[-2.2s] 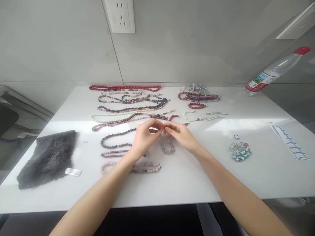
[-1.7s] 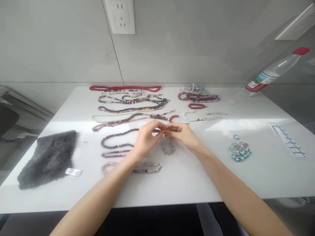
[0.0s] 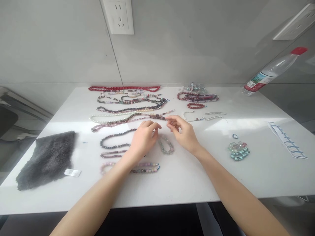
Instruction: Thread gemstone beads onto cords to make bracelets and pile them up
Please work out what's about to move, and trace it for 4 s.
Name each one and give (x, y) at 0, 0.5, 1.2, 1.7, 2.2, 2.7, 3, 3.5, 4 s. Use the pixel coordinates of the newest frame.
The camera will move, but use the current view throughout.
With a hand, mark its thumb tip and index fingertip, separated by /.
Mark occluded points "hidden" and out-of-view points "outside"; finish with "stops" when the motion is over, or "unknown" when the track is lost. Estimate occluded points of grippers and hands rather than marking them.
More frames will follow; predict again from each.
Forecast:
left hand: (154, 131)/(162, 129) (148, 131)/(156, 134) (146, 132)/(154, 137) (150, 135)/(156, 139) (155, 137)/(161, 134) (159, 135)/(161, 137) (155, 134)/(157, 139) (153, 132)/(156, 136) (152, 134)/(155, 138)
right hand: (169, 125)/(165, 119) (171, 130)/(164, 133) (170, 131)/(164, 135) (171, 131)/(166, 134) (167, 133)/(163, 135) (166, 133)/(163, 136) (166, 133)/(165, 137) stops

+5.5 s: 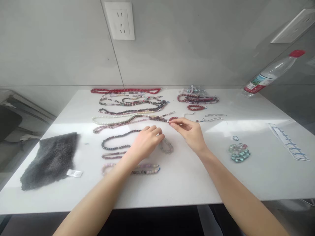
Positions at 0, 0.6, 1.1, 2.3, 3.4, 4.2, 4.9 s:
left hand: (154, 137)/(159, 141) (166, 137)/(166, 138) (161, 132)/(161, 134) (166, 135)/(167, 137) (162, 131)/(162, 134) (164, 135)/(165, 135) (160, 133)/(165, 134)
right hand: (172, 124)/(171, 123) (170, 124)/(170, 126) (172, 124)/(170, 125) (173, 123)/(175, 123) (165, 134)/(164, 134) (163, 133)/(162, 130) (164, 132)/(161, 131)

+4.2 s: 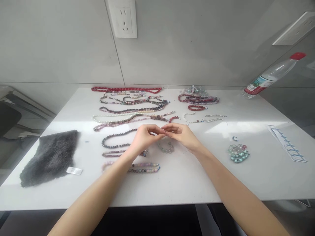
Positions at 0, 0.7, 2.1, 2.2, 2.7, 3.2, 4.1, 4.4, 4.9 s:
left hand: (164, 135)/(165, 134) (161, 132)/(165, 133) (163, 132)/(166, 131) (163, 131)/(165, 131) (160, 133)/(162, 133) (150, 132)/(153, 134) (155, 133)/(157, 133) (161, 127)/(161, 128) (164, 129)/(164, 131)
right hand: (163, 132)/(162, 130) (164, 131)/(161, 130) (168, 130)/(168, 135) (170, 128)/(172, 135) (170, 124)/(172, 132) (167, 128)/(170, 133) (167, 129)/(169, 134) (168, 125)/(169, 132) (165, 129)/(165, 130)

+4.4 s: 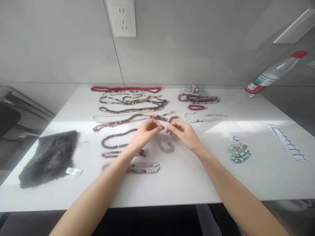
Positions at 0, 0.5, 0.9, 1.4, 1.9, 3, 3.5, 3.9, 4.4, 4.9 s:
left hand: (161, 127)/(161, 128) (164, 128)/(164, 130) (164, 130)/(166, 132) (164, 129)/(164, 131) (164, 127)/(164, 129) stops
right hand: (168, 125)/(169, 131) (165, 129)/(165, 129) (168, 128)/(167, 127) (167, 127)/(167, 128) (167, 130)/(168, 133) (165, 132)/(163, 128) (165, 129)/(161, 127) (163, 133)/(161, 130) (164, 131)/(163, 129) (170, 128)/(165, 129)

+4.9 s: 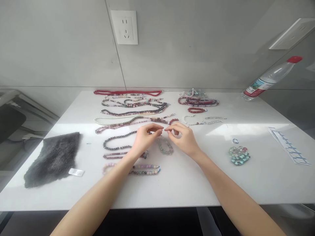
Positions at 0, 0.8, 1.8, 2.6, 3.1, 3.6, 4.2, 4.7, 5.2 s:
left hand: (162, 131)/(164, 130) (159, 126)/(158, 125) (152, 133)/(158, 127) (149, 132)/(155, 130) (152, 133)/(157, 130) (160, 136)/(161, 135) (158, 138)/(159, 138) stops
right hand: (170, 131)/(165, 131) (167, 129)/(165, 129) (165, 132)/(164, 134) (169, 134)/(168, 136) (169, 134)/(167, 136) (171, 135)/(164, 132) (165, 139)/(164, 139) (167, 138)/(166, 138) (168, 138)/(167, 138)

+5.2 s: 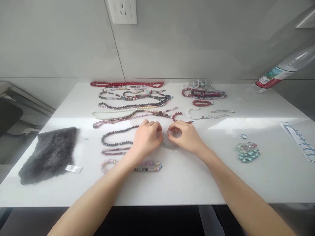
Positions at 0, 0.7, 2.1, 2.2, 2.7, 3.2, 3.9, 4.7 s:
left hand: (158, 134)/(160, 132) (159, 133)/(161, 132) (162, 133)/(163, 133) (162, 133)/(163, 134) (161, 133)/(162, 134) (161, 133)/(162, 133) (164, 128)/(168, 130) (164, 133)/(170, 134)
right hand: (171, 134)/(170, 133) (171, 134)/(169, 133) (168, 131)/(168, 132) (169, 132)/(168, 133) (169, 132)/(170, 133) (169, 132)/(169, 133) (172, 127)/(171, 130) (173, 127)/(172, 130)

